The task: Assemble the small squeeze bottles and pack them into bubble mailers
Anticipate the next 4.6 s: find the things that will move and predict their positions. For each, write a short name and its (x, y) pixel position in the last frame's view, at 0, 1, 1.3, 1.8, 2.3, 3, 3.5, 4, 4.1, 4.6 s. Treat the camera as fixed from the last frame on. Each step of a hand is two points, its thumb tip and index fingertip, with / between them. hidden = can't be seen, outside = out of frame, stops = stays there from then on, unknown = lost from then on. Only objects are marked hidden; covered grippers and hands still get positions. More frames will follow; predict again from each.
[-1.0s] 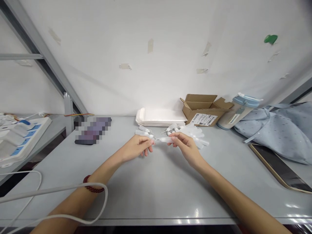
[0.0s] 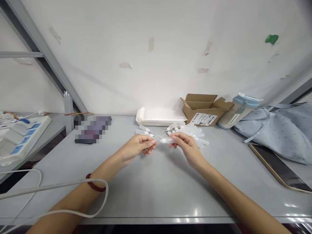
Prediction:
small translucent squeeze bottle: (167, 140) (167, 141) (165, 145) (149, 121) (163, 140) (147, 129) (147, 131) (148, 131) hidden hidden
small translucent squeeze bottle: hidden hidden hidden hidden hidden hidden hidden (168, 128) (168, 139) (165, 147)
left hand: (157, 141)/(156, 147) (158, 141)/(156, 148) (159, 143)/(156, 151) (138, 124)/(138, 128) (154, 137)/(150, 146) (141, 128)/(141, 132) (140, 132)/(140, 133) (144, 131)/(145, 130) (151, 135)/(152, 135) (159, 143)/(158, 153)
right hand: (173, 136)/(170, 140) (172, 136)/(168, 139) (171, 141)/(165, 143) (174, 137)/(172, 126) (171, 141)/(167, 143) (170, 130)/(167, 130) (169, 129)/(166, 132) (168, 122)/(164, 128) (166, 128)/(164, 137) (163, 148)/(162, 151)

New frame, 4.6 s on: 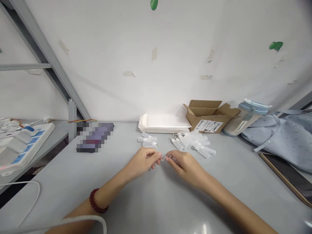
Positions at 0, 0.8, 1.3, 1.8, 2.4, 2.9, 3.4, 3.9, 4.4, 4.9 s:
small translucent squeeze bottle: (169, 157) (171, 156) (170, 157) (168, 159) (168, 158) (166, 159) (167, 159) (167, 157) (166, 161) (152, 142)
left hand: (162, 153)/(161, 163) (158, 146)/(156, 155) (162, 150)/(160, 161) (163, 150)/(160, 161) (163, 150)/(159, 161) (162, 152)/(162, 161) (164, 153)/(161, 164) (159, 147)/(161, 155) (163, 159)/(162, 166) (145, 138)/(143, 145)
right hand: (167, 158)/(166, 161) (168, 158)/(170, 159) (168, 159)/(168, 160) (166, 161)/(169, 164) (168, 160)/(170, 163) (165, 161)/(169, 167) (165, 162)/(168, 168) (165, 159)/(168, 164) (165, 164)/(166, 168) (174, 153)/(171, 147)

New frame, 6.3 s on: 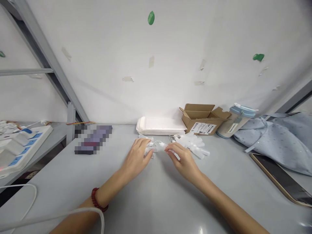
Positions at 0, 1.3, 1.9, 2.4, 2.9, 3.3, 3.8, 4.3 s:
small translucent squeeze bottle: (164, 146) (163, 149) (163, 149) (163, 150) stops
left hand: (152, 150)/(153, 141) (151, 147)/(155, 149) (152, 147)/(155, 150) (152, 149)/(156, 152) (153, 152)/(157, 156) (154, 153)/(157, 156) (156, 149)/(157, 153) (157, 150)/(156, 157)
right hand: (170, 151)/(165, 153) (172, 152)/(164, 155) (173, 152)/(165, 156) (179, 155)/(166, 157) (174, 155)/(166, 160) (173, 155)/(164, 160) (169, 153)/(167, 156) (172, 155)/(167, 159)

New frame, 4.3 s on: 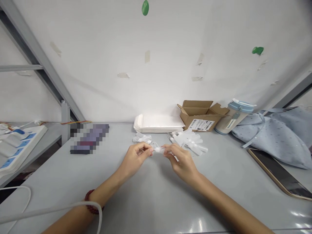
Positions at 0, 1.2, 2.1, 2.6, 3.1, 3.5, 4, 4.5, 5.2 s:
small translucent squeeze bottle: (160, 150) (160, 153) (156, 147) (156, 146) (149, 143) (148, 143) (148, 143) hidden hidden
small translucent squeeze bottle: hidden hidden hidden hidden hidden hidden (176, 137) (172, 136) (164, 143)
left hand: (154, 149)/(153, 155) (154, 148)/(152, 156) (150, 144)/(149, 149) (146, 142)/(146, 146) (142, 142)/(141, 146) (139, 144)/(135, 152) (149, 155)/(149, 153) (149, 151)/(149, 149) (153, 149)/(153, 152)
right hand: (169, 152)/(165, 157) (167, 156)/(163, 160) (165, 151)/(162, 155) (167, 149)/(164, 152) (177, 142)/(173, 139) (178, 144)/(174, 139) (180, 141)/(173, 141) (179, 137)/(174, 136) (172, 143)/(168, 143)

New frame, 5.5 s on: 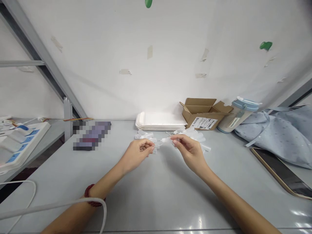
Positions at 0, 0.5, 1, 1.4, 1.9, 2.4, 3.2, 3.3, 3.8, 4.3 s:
small translucent squeeze bottle: (167, 140) (166, 144) (165, 145) (163, 147) (163, 150) (163, 149) (164, 150) (164, 146) (165, 146) (164, 148)
left hand: (155, 147)/(155, 148) (155, 148)/(158, 150) (155, 148)/(158, 149) (154, 149)/(158, 151) (154, 153)/(158, 156) (155, 152)/(158, 154) (154, 151)/(157, 157) (154, 149)/(157, 153) (154, 147)/(157, 151) (154, 149)/(156, 154)
right hand: (175, 141)/(170, 140) (173, 143)/(169, 143) (172, 144)/(168, 144) (171, 146)/(165, 146) (170, 148)/(164, 149) (170, 147)/(165, 147) (170, 146)/(166, 147) (171, 145)/(166, 144) (173, 143)/(168, 143) (170, 147)/(167, 147)

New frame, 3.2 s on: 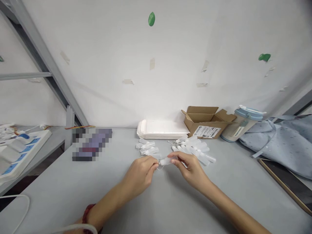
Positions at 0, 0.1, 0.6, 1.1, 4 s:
small translucent squeeze bottle: (166, 161) (167, 158) (167, 157) (166, 160) (155, 152)
left hand: (155, 163)/(159, 170) (156, 160)/(159, 165) (156, 158)/(159, 163) (155, 160)/(158, 167) (149, 151)/(148, 156)
right hand: (173, 157)/(168, 158) (174, 156)/(169, 155) (175, 155)/(170, 154) (173, 159)/(169, 159) (155, 166)/(157, 170)

